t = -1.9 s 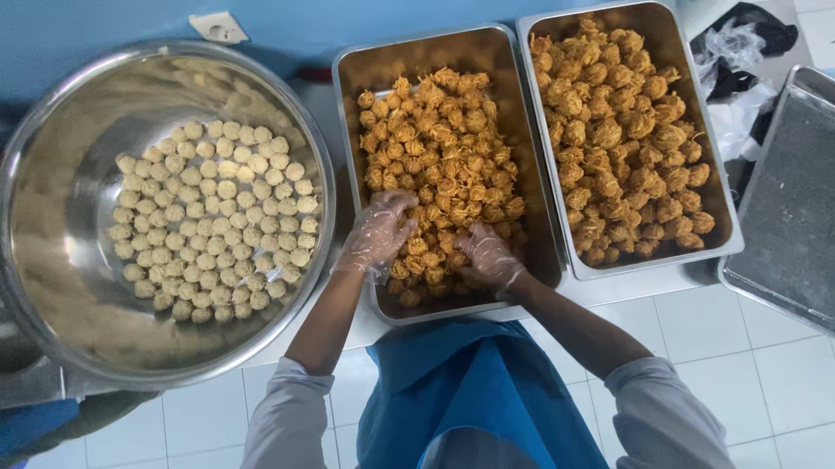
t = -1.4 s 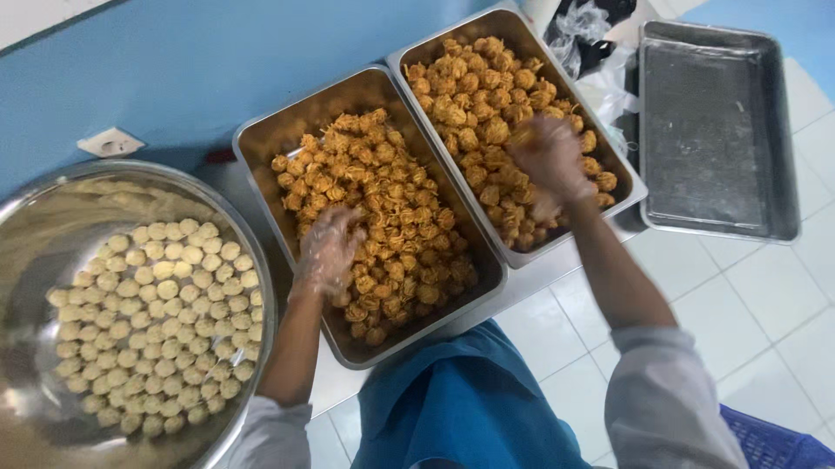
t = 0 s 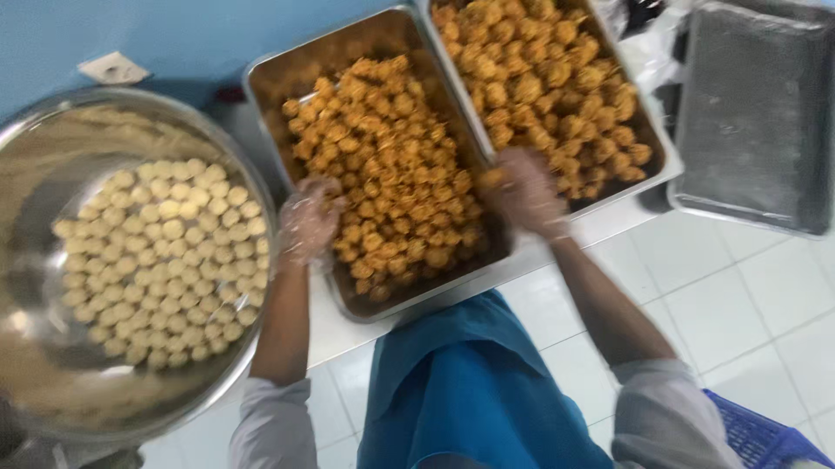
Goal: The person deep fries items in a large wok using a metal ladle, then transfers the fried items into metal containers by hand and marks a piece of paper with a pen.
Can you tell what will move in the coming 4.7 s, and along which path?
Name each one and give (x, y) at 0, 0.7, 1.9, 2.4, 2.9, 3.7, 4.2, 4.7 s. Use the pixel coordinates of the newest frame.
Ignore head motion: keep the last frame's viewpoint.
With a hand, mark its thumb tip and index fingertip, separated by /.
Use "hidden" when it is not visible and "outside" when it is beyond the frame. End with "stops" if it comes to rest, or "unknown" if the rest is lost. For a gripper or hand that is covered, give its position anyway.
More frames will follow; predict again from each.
left hand: (340, 203)/(332, 189) (383, 260)/(398, 237) (574, 128)/(602, 108) (426, 152)/(435, 114) (363, 263)/(374, 243) (477, 33)/(484, 9) (434, 50)/(435, 15) (306, 215)/(287, 190)
right hand: (490, 188)/(487, 177) (443, 246)/(450, 217) (630, 140)/(649, 126) (487, 189)/(483, 161) (413, 259)/(407, 237) (601, 105)/(618, 67) (623, 118)/(634, 89) (383, 171)/(367, 171)

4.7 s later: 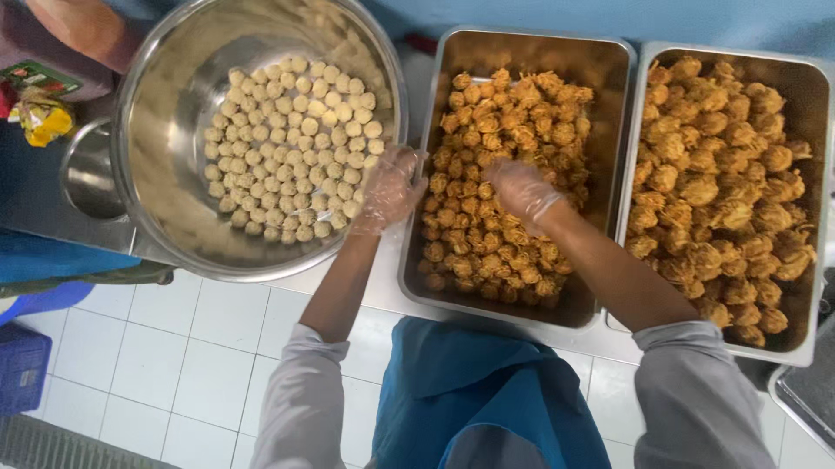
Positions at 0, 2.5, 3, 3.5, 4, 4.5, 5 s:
golden fried ball: hidden hidden hidden hidden hidden (524, 53) (770, 96)
left hand: (423, 180)/(423, 151) (398, 145)/(396, 130) (427, 124)/(427, 101) (385, 119)/(379, 90) (367, 104)/(368, 82) (419, 85)/(420, 69) (580, 43)/(586, 23)
right hand: (507, 181)/(492, 172) (469, 135)/(467, 107) (736, 19)/(727, 46) (518, 86)/(515, 73) (461, 106)/(468, 98) (515, 76)/(525, 50) (750, 125)/(794, 86)

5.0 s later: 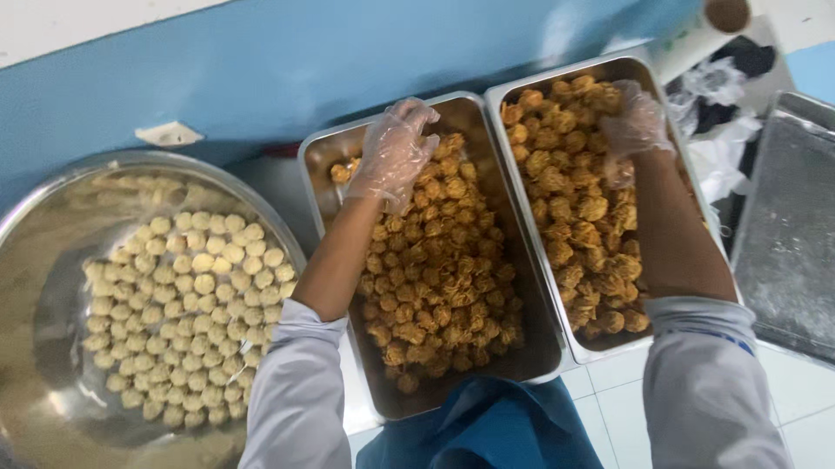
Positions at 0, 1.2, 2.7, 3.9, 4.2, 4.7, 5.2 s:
left hand: (435, 142)/(431, 121) (377, 174)/(383, 154) (572, 122)/(551, 98) (371, 212)/(362, 193) (383, 198)/(373, 179) (494, 211)/(488, 179) (364, 287)/(345, 262)
right hand: (605, 131)/(622, 87) (470, 109)/(467, 100) (763, 265)/(809, 231) (464, 182)/(459, 160) (460, 176)/(450, 143) (610, 212)/(607, 163) (554, 211)/(544, 167)

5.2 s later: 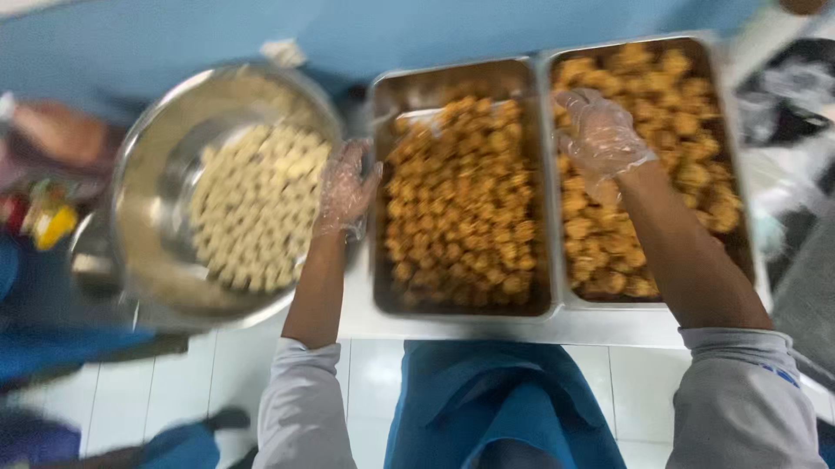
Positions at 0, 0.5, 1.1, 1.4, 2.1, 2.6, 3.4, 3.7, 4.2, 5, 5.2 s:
large round steel bowl of pale dough balls: (232, 195) (232, 195) (225, 191) (210, 182) (228, 195) stops
piece of brown paper: hidden (411, 170) (411, 170) (411, 170) (411, 170) (411, 170) (414, 190) (388, 227) (367, 260) (385, 265) (371, 267)
black pen: hidden hidden hidden hidden hidden hidden (414, 227) (409, 240) (438, 278) (400, 231) (398, 238)
left hand: (377, 169)/(367, 144) (224, 311)/(205, 291) (198, 299)/(188, 277) (240, 240)/(232, 217) (398, 233)/(401, 214) (411, 177)/(407, 157) (401, 190)/(387, 173) (383, 244)/(359, 218) (353, 307)/(329, 281) (371, 274)/(360, 270) (363, 284)/(344, 266)
right hand: (557, 140)/(557, 100) (335, 279)/(339, 254) (331, 251)/(349, 244) (312, 263)/(317, 249) (435, 256)/(435, 251) (430, 255)/(435, 250) (426, 208)/(427, 204) (411, 232)/(428, 235) (428, 291)/(435, 290) (384, 241)/(386, 236) (381, 244)/(381, 243)

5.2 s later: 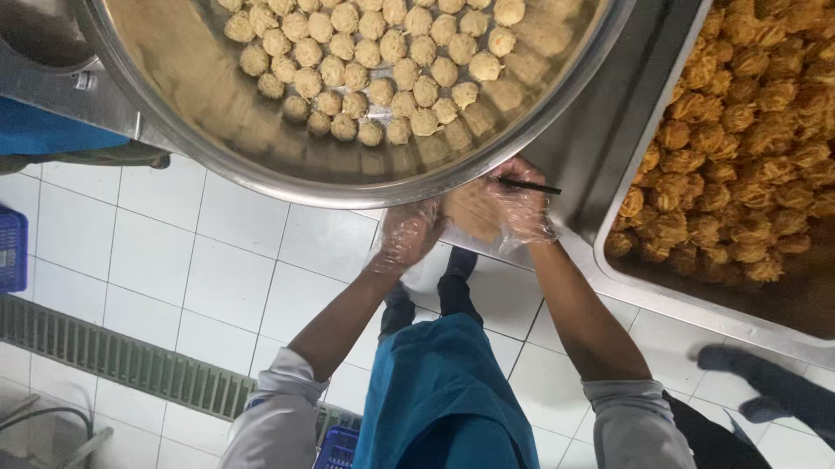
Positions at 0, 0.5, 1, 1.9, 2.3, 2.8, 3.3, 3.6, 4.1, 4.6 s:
piece of brown paper: (475, 210) (466, 233) stops
black pen: (526, 185) (505, 222) (496, 229) (495, 232) (497, 232) (501, 231) (499, 233) (495, 231) (501, 232) (505, 231)
left hand: (449, 222)/(438, 180) (451, 252)/(444, 204) (444, 258)/(445, 214) stops
right hand: (497, 175)/(497, 174) (480, 216)/(483, 212) (471, 220)/(476, 220) (464, 224)/(474, 220) (465, 221)/(475, 219) (465, 221)/(476, 218) (466, 221)/(476, 220) (462, 220)/(471, 219) (467, 220)/(478, 220) (473, 217)/(484, 217)

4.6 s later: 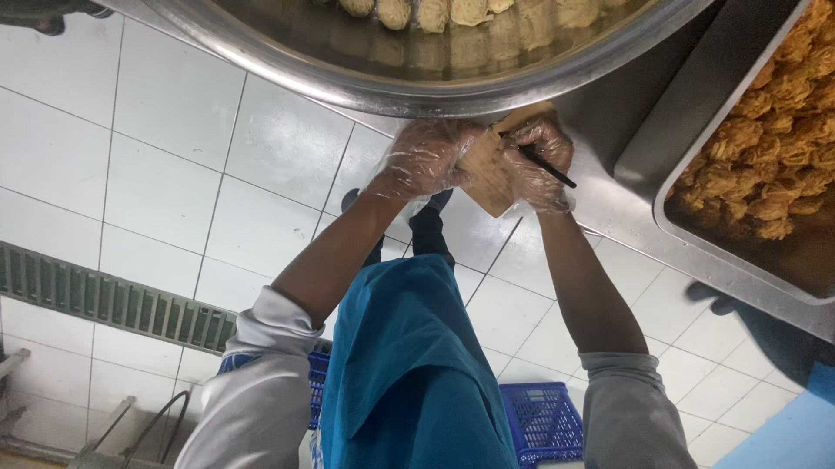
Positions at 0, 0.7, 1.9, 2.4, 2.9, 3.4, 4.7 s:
piece of brown paper: (493, 164) (586, 51) (586, 51) (586, 51) (586, 51) (586, 51) hidden
black pen: (540, 162) (591, 113) hidden (734, 120) (734, 120) hidden hidden
left hand: (471, 184)/(484, 126) (477, 168)/(481, 118) (804, 125)/(822, 115) (732, 187)/(722, 174) outside outside outside
right hand: (505, 142)/(521, 143) (564, 125)/(573, 118) (822, 200)/outside (772, 209)/(771, 176) outside outside outside

